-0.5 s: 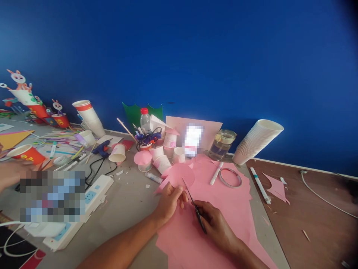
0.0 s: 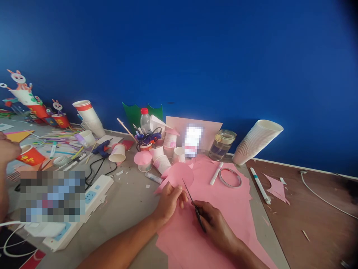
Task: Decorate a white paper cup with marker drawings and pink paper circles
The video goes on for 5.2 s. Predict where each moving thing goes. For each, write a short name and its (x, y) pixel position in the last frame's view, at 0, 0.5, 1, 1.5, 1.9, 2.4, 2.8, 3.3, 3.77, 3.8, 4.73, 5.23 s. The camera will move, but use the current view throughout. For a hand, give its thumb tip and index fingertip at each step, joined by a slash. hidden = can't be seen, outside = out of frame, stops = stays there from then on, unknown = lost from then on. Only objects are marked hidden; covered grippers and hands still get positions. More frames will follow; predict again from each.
black-handled scissors: (195, 208) (198, 203) (202, 193) (202, 197) (212, 203) stops
slit pink paper circle: (181, 176) (177, 175) (180, 175) (191, 187) (200, 199) (199, 194) (201, 192) (204, 188) (204, 187) (204, 187) (209, 184) (209, 184)
white paper cup with marker drawings: (179, 155) (179, 155) (179, 155) (179, 155) (179, 155) (179, 155) (179, 155) (180, 154) (179, 155) (180, 155) (194, 213) (200, 222)
left hand: (183, 184)/(183, 192) (180, 181)/(180, 189) (183, 183)/(184, 196) (191, 193)/(189, 202) (197, 203)/(195, 210) (193, 196)/(192, 206) (189, 187)/(188, 193) (178, 155)/(177, 148) (181, 154)/(179, 144) (181, 153)/(178, 142) (195, 214)/(189, 178) (200, 215)/(199, 190)
right hand: (201, 217)/(191, 205) (202, 211)/(196, 201) (205, 202)/(203, 194) (213, 200)/(207, 191) (208, 202)/(205, 206) (206, 198)/(206, 205) (208, 196)/(211, 204) (211, 193)/(213, 200) (210, 192)/(213, 199) (210, 192)/(212, 199) (214, 190)/(215, 197) (217, 189)/(214, 188)

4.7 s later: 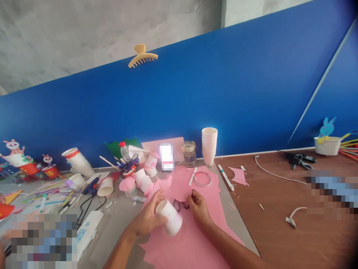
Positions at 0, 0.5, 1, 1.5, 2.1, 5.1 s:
slit pink paper circle: (181, 190) (182, 189) (183, 185) (173, 202) (176, 197) (178, 206)
white paper cup with marker drawings: (169, 217) (175, 224) (169, 225) (169, 225) (169, 225) (168, 214)
left hand: (167, 217)/(164, 189) (171, 216)/(176, 197) (159, 197)/(162, 190) (168, 203)/(169, 205) (135, 204)/(142, 198) (164, 188)/(163, 191)
right hand: (185, 193)/(188, 200) (187, 191)/(187, 192) (187, 191)/(186, 190) (178, 204)/(177, 197) (181, 198)/(181, 193) (182, 208)/(176, 209)

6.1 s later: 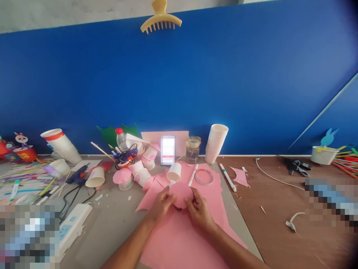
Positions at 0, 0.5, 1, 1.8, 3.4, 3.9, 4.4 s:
slit pink paper circle: (181, 195) (182, 202) (182, 216) (192, 230) (200, 226) (194, 232) (186, 227)
white glue stick: hidden hidden hidden (193, 199) (198, 197) (199, 200) (243, 181)
left hand: (177, 193)/(179, 197) (179, 200)/(182, 204) (179, 209)/(181, 217) (189, 223)/(189, 231) (195, 220)/(196, 226) (189, 227)/(188, 229) (178, 211)/(187, 220)
right hand: (186, 198)/(184, 191) (191, 192)/(185, 197) unknown

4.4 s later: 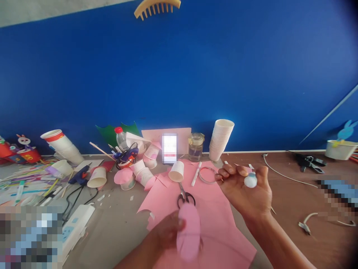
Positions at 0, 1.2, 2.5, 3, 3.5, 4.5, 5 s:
slit pink paper circle: (189, 232) (198, 211) (200, 227) stops
white glue stick: (251, 180) (222, 205) (213, 217) (199, 211) (201, 215) (198, 212) (205, 215)
left hand: (180, 213)/(190, 222) (179, 192)/(182, 203) (204, 233)/(203, 211) (195, 216)/(193, 212) (195, 221)/(195, 215) (194, 218)/(193, 213) (201, 229)/(195, 208)
right hand: (254, 161)/(242, 177) (208, 202)/(209, 189) (211, 216)/(193, 203) (210, 210)/(208, 202) (212, 203)/(213, 218) (214, 203)/(209, 208) (210, 219)/(200, 207)

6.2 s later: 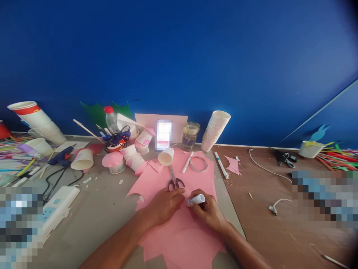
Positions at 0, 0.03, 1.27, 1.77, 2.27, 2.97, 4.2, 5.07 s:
right hand: (193, 203)/(190, 203) (193, 204)/(190, 203) (197, 211)/(190, 210) (197, 197)/(195, 197) (194, 209)/(190, 208) (192, 202)/(190, 202) (192, 202)/(190, 201) (193, 198)/(193, 198)

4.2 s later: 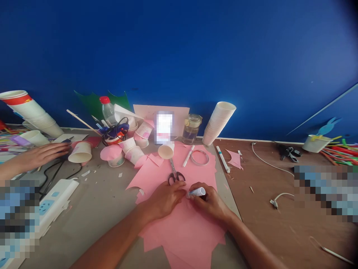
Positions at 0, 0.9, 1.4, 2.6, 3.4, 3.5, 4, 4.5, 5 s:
white glue stick: (197, 193) (197, 190) (198, 194) (208, 185) (196, 192) (196, 193) (210, 179) (198, 182) (200, 183)
left hand: (181, 196)/(186, 196) (180, 198)/(185, 196) (180, 197)/(184, 198) (179, 198)/(185, 196) (179, 198)/(185, 195) (179, 198)/(185, 196) (178, 198)/(185, 193) (178, 197)/(186, 195) (178, 191)/(186, 183)
right hand: (192, 195)/(190, 195) (193, 192)/(193, 192) (194, 199)/(192, 200) (206, 183)/(204, 185) (193, 196)/(190, 195) (193, 199)/(190, 198) (210, 178)/(204, 174) (199, 191)/(189, 176) (195, 189)/(193, 174)

